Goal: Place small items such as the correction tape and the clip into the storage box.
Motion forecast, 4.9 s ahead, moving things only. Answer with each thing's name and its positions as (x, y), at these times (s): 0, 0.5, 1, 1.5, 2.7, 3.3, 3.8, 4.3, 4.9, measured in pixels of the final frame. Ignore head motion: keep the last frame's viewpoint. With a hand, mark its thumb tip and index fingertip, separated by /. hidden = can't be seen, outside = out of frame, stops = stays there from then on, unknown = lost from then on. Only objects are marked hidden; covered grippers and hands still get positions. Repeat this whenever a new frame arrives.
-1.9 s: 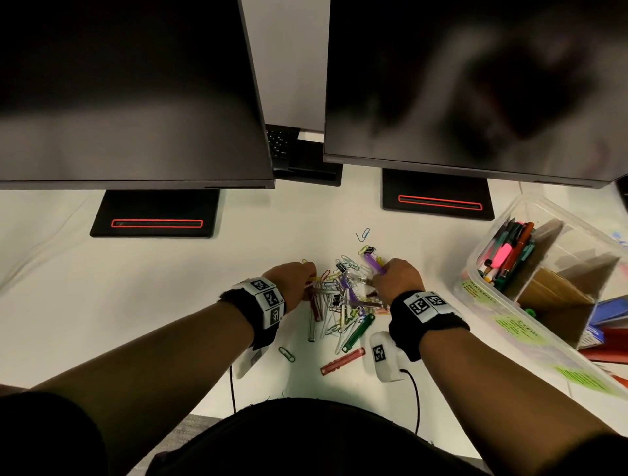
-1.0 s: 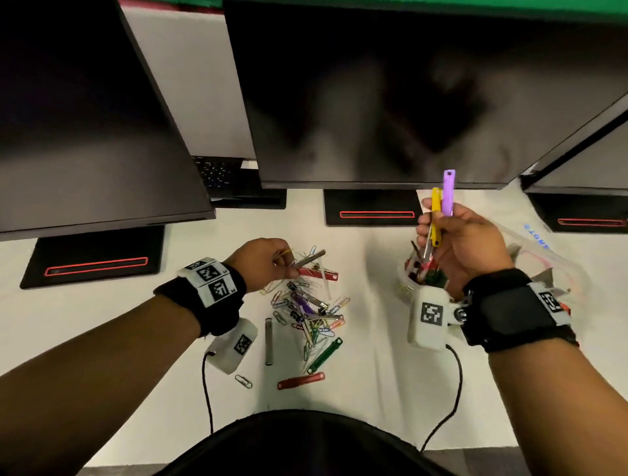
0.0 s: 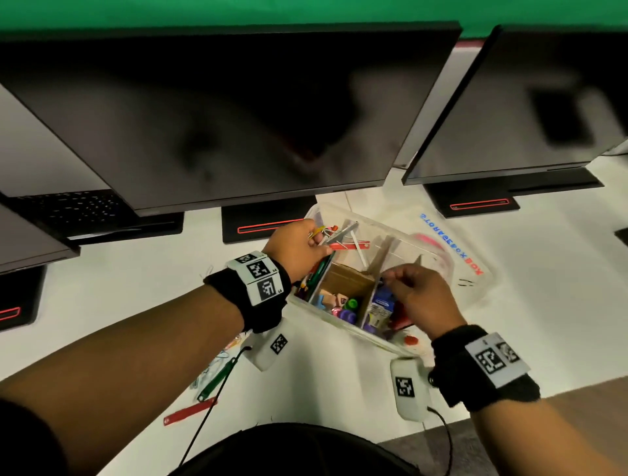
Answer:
clear plastic storage box: (363, 282) (365, 276) (325, 271) (319, 271) (305, 277) stops
red and silver fastener strips: (341, 238) (355, 247) (326, 252) hidden hidden hidden hidden hidden hidden
bunch of red and purple fastener strips: (189, 411) (189, 411) (189, 411) (189, 411) (189, 411) (189, 411) (198, 408) (185, 370) hidden
green fastener strip: (217, 379) (217, 379) (217, 379) (217, 379) (208, 389) (203, 375) stops
bunch of silver metal fastener strips: hidden hidden hidden hidden hidden hidden (232, 323) (227, 330) (239, 335)
left hand: (329, 247)/(319, 245) (344, 252)/(349, 243) (306, 256)/(328, 239) (289, 244)/(316, 226) (156, 379)/(177, 370) (157, 369)/(190, 357) (185, 402)/(194, 390) (169, 365)/(180, 369) (143, 409)/(160, 385)
right hand: (388, 278)/(380, 278) (367, 341)/(348, 318) (326, 336)/(304, 316) (316, 337)/(294, 318) (216, 383)/(215, 372) (219, 357)/(216, 342) (232, 329)/(230, 333) (219, 332)/(223, 328) (232, 336)/(231, 334)

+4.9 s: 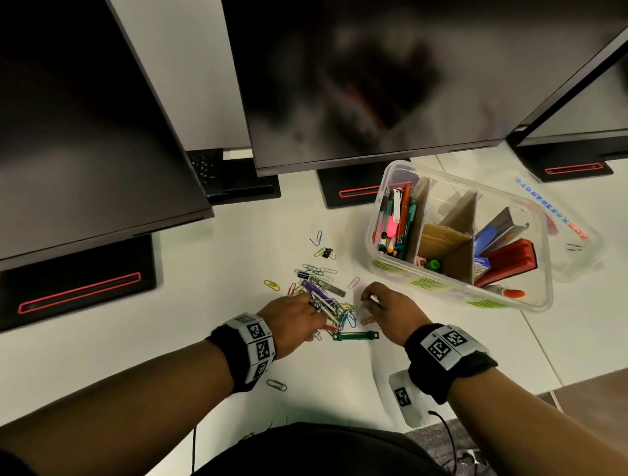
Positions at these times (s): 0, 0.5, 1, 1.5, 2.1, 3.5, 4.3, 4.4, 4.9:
bunch of red and purple fastener strips: hidden hidden (321, 291) (314, 298) (286, 284) (327, 307) (286, 273) (286, 274) (313, 261)
bunch of silver metal fastener strips: (374, 298) (364, 305) (355, 311) (333, 284) (308, 282) (369, 306) (314, 299) (318, 291) (345, 259)
left hand: (290, 371)/(302, 347) (312, 310)/(317, 302) (310, 289)/(327, 282) (308, 294)/(302, 293) (284, 292)/(277, 292) (321, 308)/(319, 302) (284, 279)/(278, 286) (282, 281)/(279, 289) (334, 282)/(322, 279)
right hand: (368, 299)/(362, 298) (365, 308)/(351, 302) (350, 314)/(349, 308) (330, 287)/(330, 280) (306, 289)/(307, 285) (366, 311)/(365, 317) (313, 302)/(319, 300) (317, 299)/(324, 302) (337, 269)/(351, 282)

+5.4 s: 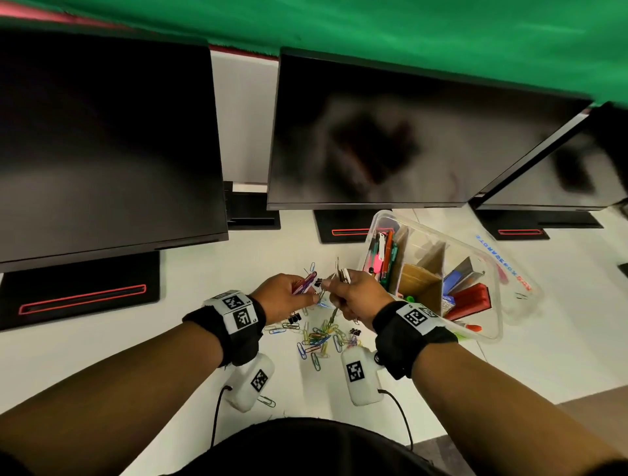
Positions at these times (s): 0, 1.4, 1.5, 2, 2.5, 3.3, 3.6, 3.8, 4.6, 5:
bunch of red and purple fastener strips: (306, 284) (312, 292) (311, 292) (299, 295) (317, 277) (437, 220) (437, 224) (437, 228) (433, 270) (433, 270)
bunch of silver metal fastener strips: (341, 280) (338, 289) (340, 287) (343, 285) (439, 236) (411, 263) stops
left hand: (320, 295)/(314, 301) (325, 303)/(321, 302) (323, 300)/(318, 302) (312, 303)/(299, 313) (327, 281)/(323, 290) (446, 228)/(439, 234) (448, 232)/(436, 232) (446, 234)/(434, 238) (416, 230)/(427, 233) (331, 298)/(326, 288)
right hand: (323, 281)/(328, 290) (330, 296)/(332, 303) (331, 292)/(331, 297) (339, 292)/(332, 288) (438, 234)/(432, 240) (474, 269)/(470, 265) (486, 326)/(465, 323) (492, 326)/(462, 323) (477, 310)/(464, 308) (395, 326)/(380, 320)

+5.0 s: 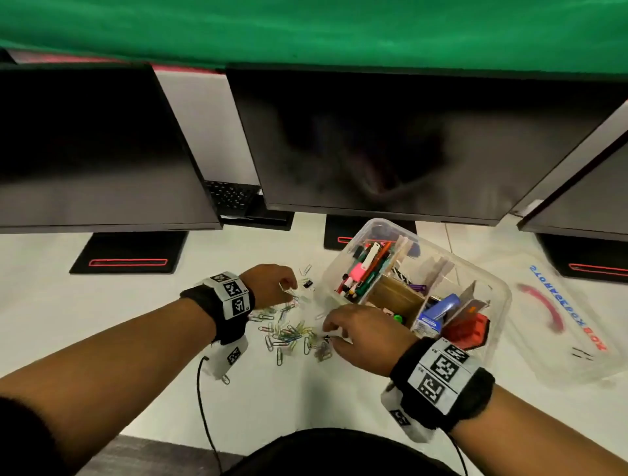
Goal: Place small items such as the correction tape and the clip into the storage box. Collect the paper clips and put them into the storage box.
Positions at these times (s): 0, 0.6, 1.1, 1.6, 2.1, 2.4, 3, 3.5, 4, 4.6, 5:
large bunch of colored paper clips: (289, 334) (289, 334) (273, 319) (262, 320) (277, 326) (276, 330) (272, 330) (263, 335) (277, 336) (281, 307) (293, 275)
left hand: (294, 294)/(295, 286) (232, 377)/(238, 349) (251, 302)/(249, 301) (215, 329)/(220, 307) (258, 320)/(256, 290) (272, 333)/(271, 313) (261, 345)/(267, 301) (251, 333)/(255, 307) (272, 347)/(276, 317) (275, 304)/(281, 302) (287, 275)/(290, 272)
right hand: (331, 331)/(324, 323) (297, 361)/(322, 326) (281, 291)/(295, 274) (252, 310)/(269, 282) (282, 300)/(299, 277) (278, 335)/(286, 308) (269, 342)/(280, 298) (274, 328)/(266, 310) (271, 353)/(280, 317) (289, 306)/(285, 305) (298, 271)/(294, 276)

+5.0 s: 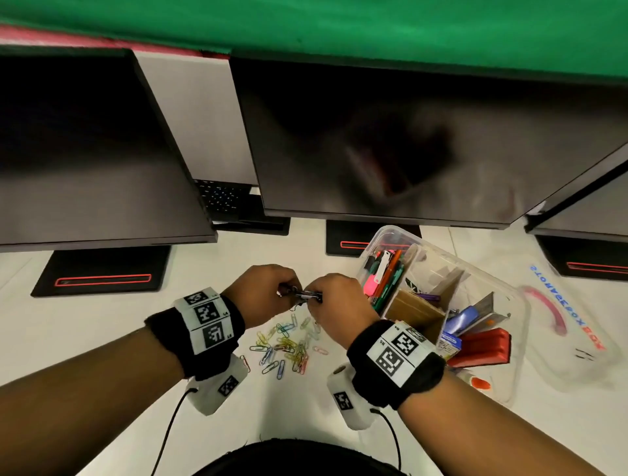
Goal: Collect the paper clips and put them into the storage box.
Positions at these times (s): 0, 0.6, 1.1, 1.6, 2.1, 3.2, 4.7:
large bunch of colored paper clips: (301, 294) (423, 269) (424, 277) (422, 281) stops
small bunch of colored paper clips: (285, 348) (285, 348) (285, 348) (285, 348) (285, 348) (278, 351) (293, 309)
left hand: (297, 297)/(300, 293) (422, 274)/(424, 273) (420, 275)/(429, 263) (346, 276)/(354, 273) (255, 368)/(256, 319) (274, 387)/(264, 335) (292, 310)/(295, 307)
right hand: (311, 294)/(304, 297) (439, 272)/(428, 272) (436, 281)/(431, 271) (386, 282)/(378, 284) (303, 380)/(310, 334) (284, 348)/(277, 314) (304, 308)/(301, 309)

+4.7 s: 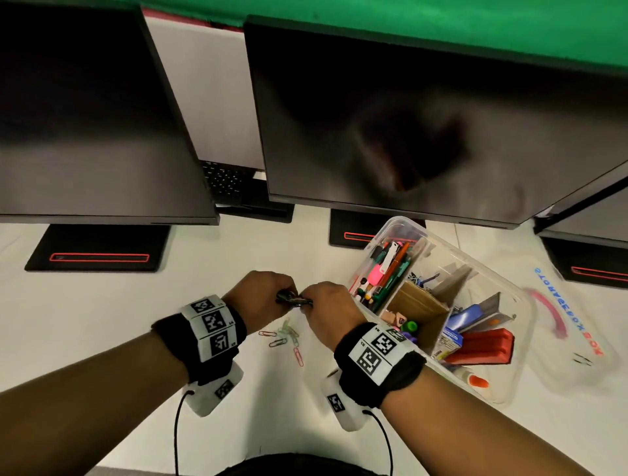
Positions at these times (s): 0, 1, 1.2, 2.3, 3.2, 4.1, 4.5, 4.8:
small bunch of colored paper clips: (293, 298) (402, 266) (403, 263) hidden hidden hidden hidden hidden
a few colored paper clips: (285, 339) (285, 339) (285, 339) (285, 339) (286, 330) (290, 336) (300, 301) (313, 299)
left hand: (293, 299)/(295, 296) (430, 278)/(430, 266) (422, 276)/(430, 259) (265, 352)/(262, 320) (282, 332)/(286, 321) (278, 333)/(283, 329) (293, 299)/(294, 298) (303, 291)/(309, 295)
right hand: (305, 298)/(301, 299) (445, 279)/(434, 271) (448, 281)/(432, 265) (297, 363)/(303, 335) (290, 330)/(288, 332) (289, 336)/(292, 339) (301, 303)/(303, 307) (315, 304)/(314, 307)

